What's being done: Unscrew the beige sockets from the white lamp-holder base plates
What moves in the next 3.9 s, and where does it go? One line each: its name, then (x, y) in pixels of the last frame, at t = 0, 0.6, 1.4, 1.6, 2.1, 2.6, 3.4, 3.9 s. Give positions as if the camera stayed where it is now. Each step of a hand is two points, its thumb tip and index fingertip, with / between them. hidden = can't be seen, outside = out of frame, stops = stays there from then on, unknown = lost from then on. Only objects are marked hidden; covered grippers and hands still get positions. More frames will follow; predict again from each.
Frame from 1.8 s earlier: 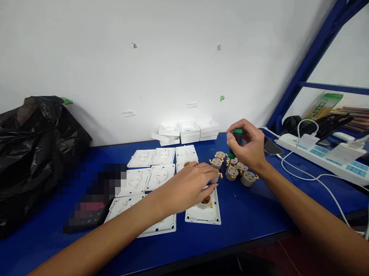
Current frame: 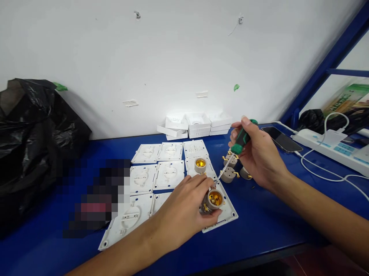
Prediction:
green and black screwdriver: (237, 149) (242, 166) (237, 176) (243, 165) (245, 154) (244, 156) (242, 166) (245, 170)
small dark screw: (214, 186) (217, 194) (216, 193) (213, 192) (215, 185) (212, 186) (206, 185) (200, 186)
left hand: (216, 210)/(215, 198) (217, 211)/(216, 197) (222, 217)/(217, 196) (228, 209)/(219, 188) (218, 189)/(220, 188) (217, 188)/(214, 194) (207, 184)/(205, 193) (212, 187)/(212, 179)
right hand: (240, 117)/(233, 127) (255, 134)/(245, 150) (242, 156)/(237, 164) (258, 134)/(249, 149) (258, 122)/(250, 141) (257, 121)/(248, 139) (256, 145)/(249, 152) (264, 150)/(254, 156)

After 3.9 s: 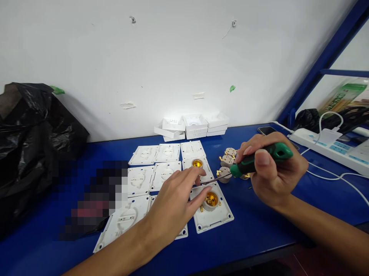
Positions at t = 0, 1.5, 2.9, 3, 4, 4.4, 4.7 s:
green and black screwdriver: (238, 169) (234, 177) (231, 178) (230, 177) (234, 175) (229, 176) (224, 173)
left hand: (208, 187)/(208, 179) (219, 214)/(213, 197) (219, 214)/(214, 196) (219, 214)/(213, 197) (219, 214)/(213, 197) (218, 213)/(212, 196) (218, 214)/(211, 199)
right hand: (255, 150)/(246, 156) (234, 160)/(233, 166) (227, 169)/(228, 174) (226, 168)/(228, 173) (230, 163)/(232, 168) (223, 164)/(228, 168) (217, 161)/(221, 164)

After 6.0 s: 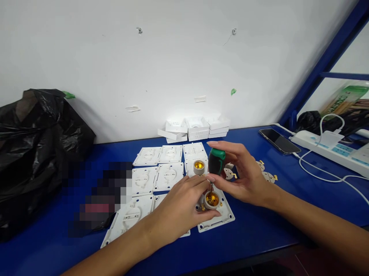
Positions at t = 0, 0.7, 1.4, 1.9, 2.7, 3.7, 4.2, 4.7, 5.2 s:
green and black screwdriver: (215, 168) (216, 168) (219, 168) (219, 169) (218, 169) (219, 170) (221, 170) (223, 167) (224, 166)
right hand: (208, 179)/(209, 148) (207, 185)/(211, 148) (209, 180)/(215, 150) (211, 180)/(210, 148) (209, 182)/(211, 149) (210, 183)/(214, 150) (210, 183)/(219, 151) (209, 176)/(222, 148) (209, 174)/(224, 149)

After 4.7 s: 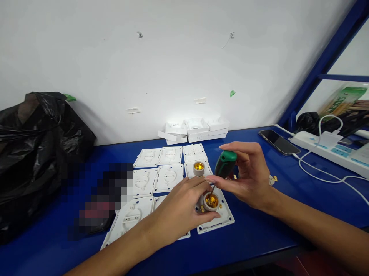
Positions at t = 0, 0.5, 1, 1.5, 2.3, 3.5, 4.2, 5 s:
green and black screwdriver: (223, 169) (224, 168) (223, 166) (216, 176) (211, 174) (218, 173) (213, 162) (216, 167)
right hand: (209, 178)/(222, 149) (209, 176)/(223, 150) (206, 176)/(222, 151) (210, 183)/(204, 156) (208, 187)/(201, 156) (209, 185)/(210, 152) (210, 179)/(208, 142) (209, 189)/(211, 152)

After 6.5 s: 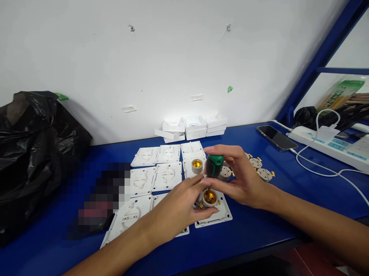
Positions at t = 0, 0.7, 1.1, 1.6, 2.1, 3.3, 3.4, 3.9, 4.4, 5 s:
green and black screwdriver: (213, 169) (210, 167) (211, 168) (214, 177) (207, 170) (212, 171) (212, 168) (213, 171) stops
left hand: (218, 209)/(216, 191) (217, 209)/(212, 200) (218, 209)/(217, 193) (218, 209)/(215, 198) (219, 208)/(218, 188) (219, 209)/(220, 190) (219, 210)/(218, 190) (219, 210)/(219, 192) (219, 210)/(215, 194) (219, 209)/(216, 198)
right hand: (205, 186)/(206, 149) (210, 177)/(203, 139) (209, 182)/(206, 141) (206, 198)/(207, 158) (207, 185)/(202, 152) (206, 186)/(210, 149) (209, 181)/(209, 148) (205, 187)/(204, 160) (208, 183)/(206, 155) (208, 187)/(204, 156)

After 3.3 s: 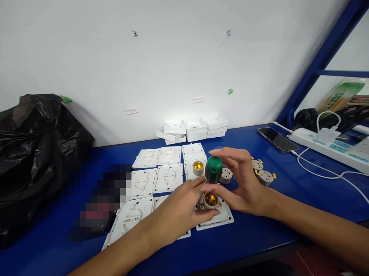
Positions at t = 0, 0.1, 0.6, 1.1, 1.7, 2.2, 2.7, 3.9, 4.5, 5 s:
left hand: (220, 211)/(221, 192) (220, 212)/(219, 192) (220, 212)/(220, 194) (221, 212)/(217, 196) (220, 211)/(217, 200) (219, 212)/(217, 201) (219, 212)/(215, 202) (220, 212)/(215, 204) (221, 212)/(214, 208) (221, 211)/(214, 208)
right hand: (208, 188)/(212, 151) (210, 183)/(211, 150) (206, 189)/(206, 162) (209, 185)/(208, 157) (210, 189)/(206, 158) (209, 188)/(205, 158) (210, 188)/(205, 158) (208, 188)/(203, 159) (209, 190)/(202, 161) (209, 191)/(201, 163)

